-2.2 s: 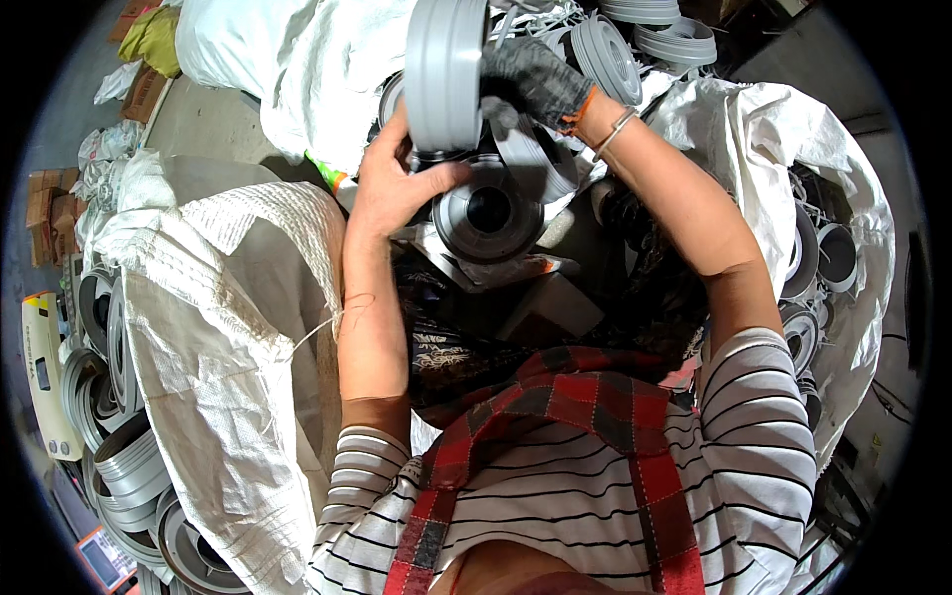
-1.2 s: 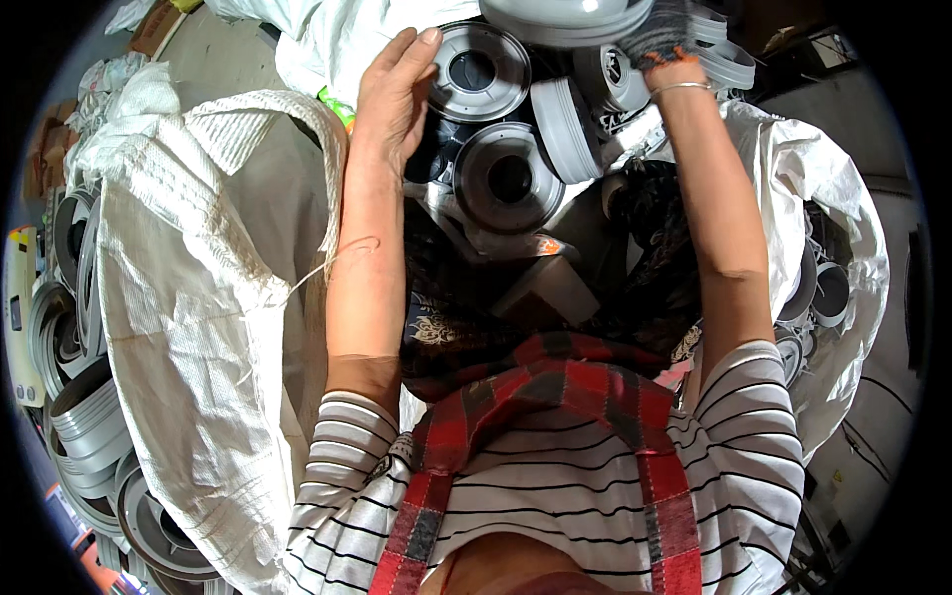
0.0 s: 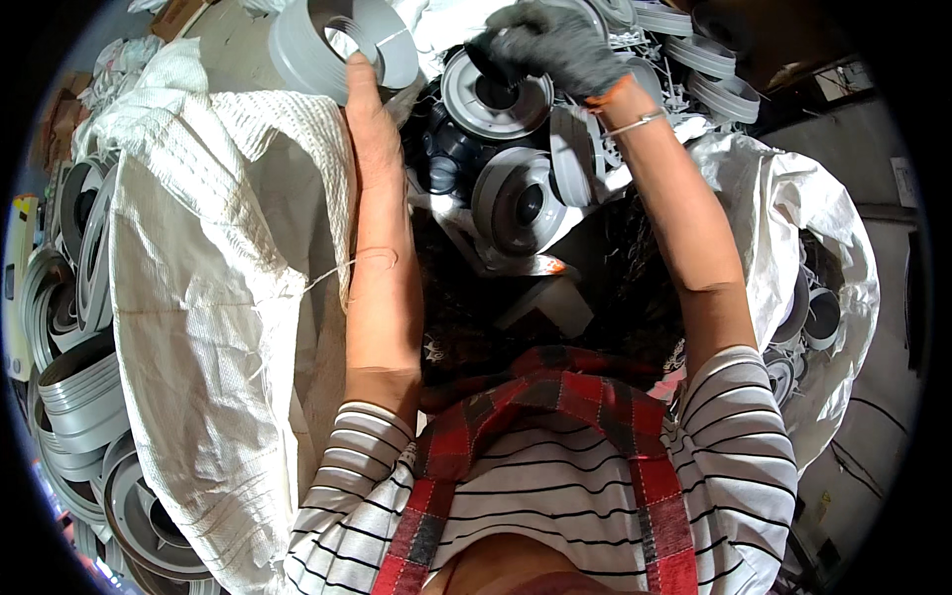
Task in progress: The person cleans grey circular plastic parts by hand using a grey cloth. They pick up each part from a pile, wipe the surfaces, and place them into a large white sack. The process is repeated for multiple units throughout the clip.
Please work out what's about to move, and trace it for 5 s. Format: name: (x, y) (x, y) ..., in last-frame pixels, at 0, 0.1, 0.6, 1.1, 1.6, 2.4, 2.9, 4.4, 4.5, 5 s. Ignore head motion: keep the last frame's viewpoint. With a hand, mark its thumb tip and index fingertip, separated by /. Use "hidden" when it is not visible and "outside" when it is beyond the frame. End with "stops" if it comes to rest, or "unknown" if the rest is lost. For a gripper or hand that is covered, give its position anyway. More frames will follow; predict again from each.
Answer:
grey plastic wheel: (345, 45) (401, 48) (482, 71) (494, 84) (564, 61) (482, 52) (466, 50) hidden hidden (500, 43)
grey plastic wheel: (640, 82) (640, 82) (640, 82) (640, 82) (640, 82) (616, 82) (551, 38) (484, 67) (493, 75) (512, 53)
black round cap: (495, 57) (505, 33) (495, 65) (512, 86) (501, 72) (483, 51) hidden hidden hidden hidden
left hand: (357, 52)/(377, 40) (396, 50)/(404, 45) (463, 76)/(472, 62) (470, 78)/(484, 76) (508, 138)/(520, 65) (484, 99)/(469, 42) (462, 52)/(426, 36) (459, 63)/(472, 63) (462, 64)/(480, 67) (510, 109)/(495, 82)
right hand: (505, 49)/(494, 30) (547, 10)/outside (510, 75)/(508, 29) (510, 106)/(504, 42) (581, 37)/(541, 43) (594, 68)/(611, 68) (535, 66)/(546, 48) (498, 88)/(508, 35) (511, 104)/(500, 41) (528, 66)/(519, 51)

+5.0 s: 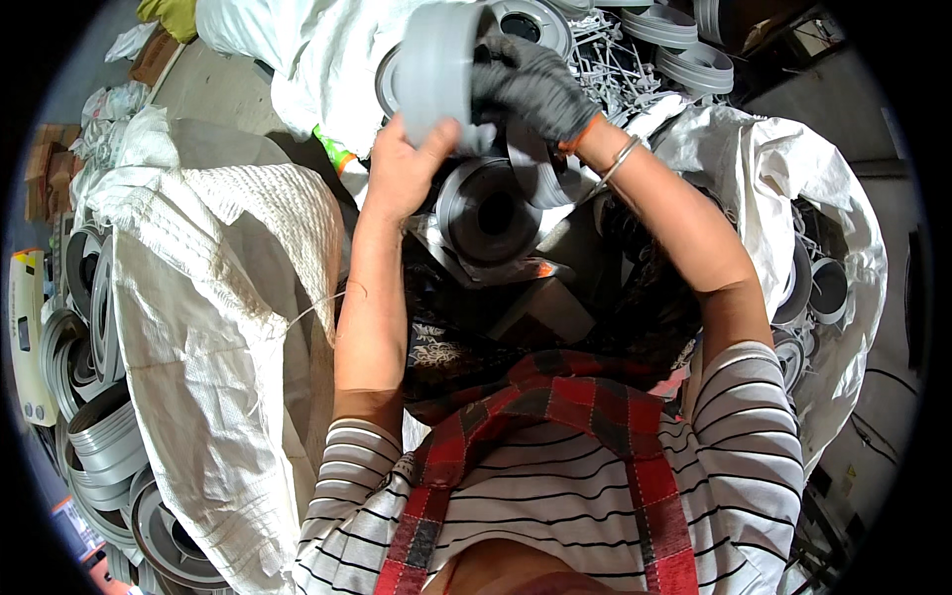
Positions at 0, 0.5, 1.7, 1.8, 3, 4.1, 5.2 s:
grey plastic wheel: (443, 74) (489, 74) (429, 39) (432, 35) hidden hidden (529, 37)
grey plastic wheel: hidden hidden outside outside (479, 18) (407, 69) (444, 78)
black round cap: hidden hidden (587, 3) outside outside outside (479, 70)
left hand: (458, 128)/(443, 102) (475, 166)/(458, 86) (441, 122)/(432, 78) (443, 123)/(432, 80) (468, 79)/(444, 53) (364, 99)/(364, 80) (463, 139)/(449, 109)
right hand: (465, 83)/(460, 67) (491, 106)/(473, 86) (596, 6)/outside outside (519, 6)/outside outside (470, 109)/(474, 71)

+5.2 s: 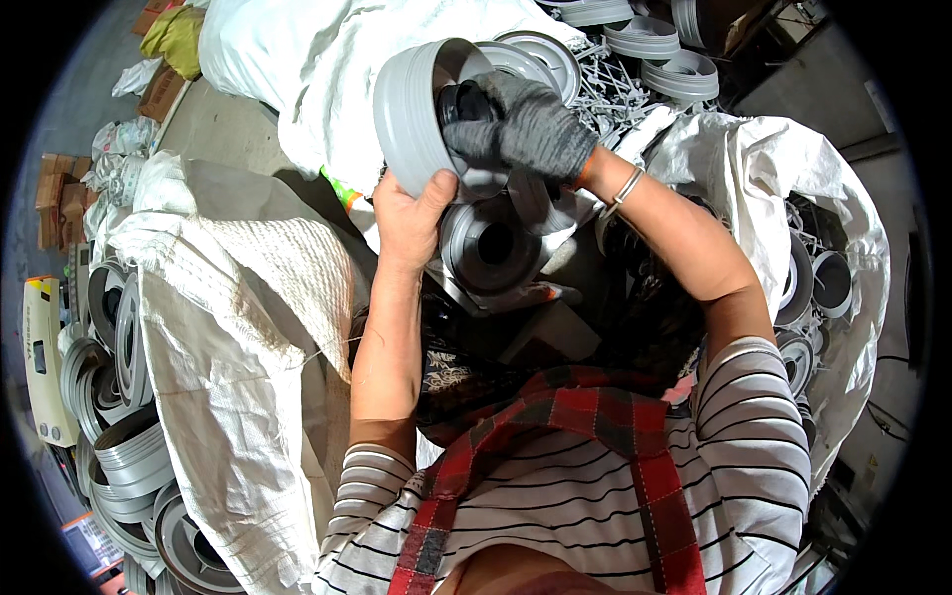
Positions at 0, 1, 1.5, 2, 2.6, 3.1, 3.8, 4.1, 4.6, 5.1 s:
grey plastic wheel: (541, 62) (541, 62) (541, 62) (541, 62) (541, 62) (541, 62) outside hidden hidden hidden
grey plastic wheel: (466, 161) (466, 161) (466, 161) (466, 161) (466, 161) (465, 170) (457, 116) (51, 175) hidden hidden
grey plastic wheel: (424, 126) (424, 126) (424, 126) (424, 126) (424, 126) (459, 153) (469, 96) hidden hidden hidden
grey plastic wheel: (513, 71) (511, 81) (510, 84) (541, 59) (534, 41) (513, 27) (528, 23) hidden hidden hidden
grey plastic wheel: (436, 119) (489, 116) (397, 102) (427, 107) (432, 110) (442, 106) (471, 69) hidden hidden hidden
black round cap: hidden hidden (512, 79) (543, 57) (535, 39) (514, 24) hidden hidden hidden hidden
black round cap: (469, 107) (418, 95) (395, 91) (426, 99) (431, 103) (441, 99) hidden hidden hidden hidden
left hand: (457, 177)/(443, 147) (507, 204)/(464, 121) (361, 134)/(367, 114) (384, 131)/(391, 125) (378, 144)/(393, 143) (394, 163)/(424, 158) (426, 120)/(406, 132) (58, 323)/(51, 294) unknown
right hand: (462, 146)/(465, 108) (514, 102)/(488, 96) (529, 88)/(533, 100) (561, 65)/(557, 68) (572, 41)/(564, 44) (551, 25)/(554, 31) (551, 68)/(601, 11) unknown

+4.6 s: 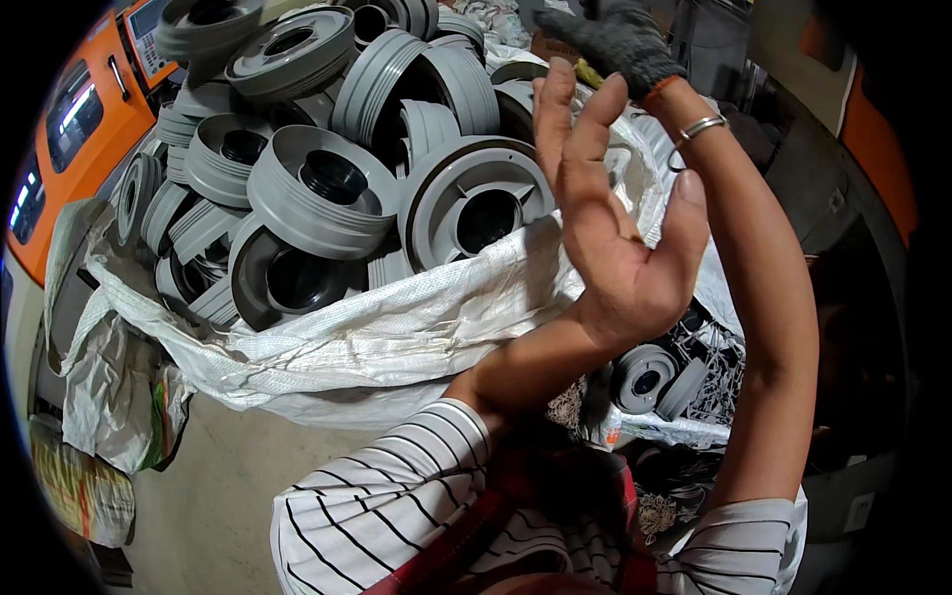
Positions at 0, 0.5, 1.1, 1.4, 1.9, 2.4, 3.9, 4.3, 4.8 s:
grey plastic wheel: (644, 379) (644, 379) (663, 367) (727, 258) (548, 70) (548, 70) hidden hidden hidden
grey plastic wheel: (683, 390) (686, 386) (690, 382) (782, 255) (697, 166) (602, 101) hidden hidden hidden
grey plastic wheel: hidden hidden hidden hidden hidden hidden (719, 233) (500, 50) hidden
left hand: (679, 180)/(595, 90) (675, 287)/(671, 244) (656, 380)/(646, 359) (729, 289)/(703, 268) (720, 283)/(709, 209) (719, 317)/(727, 279) (649, 377)/(657, 365) (637, 372)/(646, 362) (637, 336)/(636, 328)
right hand: (543, 22)/(576, 5) (744, 265)/(747, 252) (675, 384)/(688, 381) (751, 281)/(768, 266) (564, 78)/(580, 59) (679, 152)/(684, 137) (705, 255)/(716, 244) (661, 129)/(662, 113) (746, 347)/(749, 347)

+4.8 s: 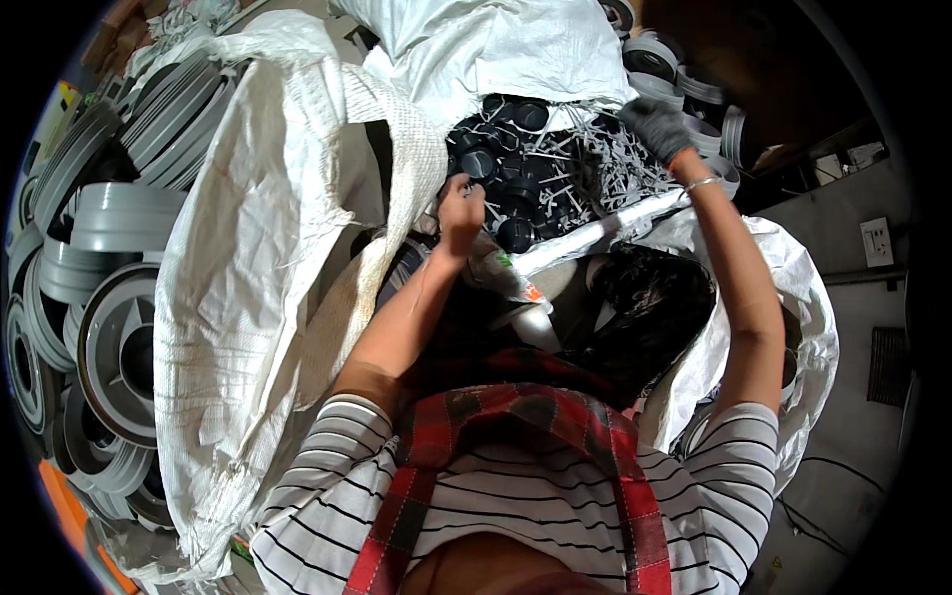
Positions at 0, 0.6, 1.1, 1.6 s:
bunch of black round caps: (501, 167) (501, 169) (520, 136) (541, 140)
left hand: (474, 187)/(468, 179) (467, 162)/(446, 158) (532, 154)/(497, 129) (465, 88)/(431, 88)
right hand: (611, 115)/(616, 111) (506, 233)/(498, 224) (559, 202)/(545, 193) (619, 137)/(609, 113)

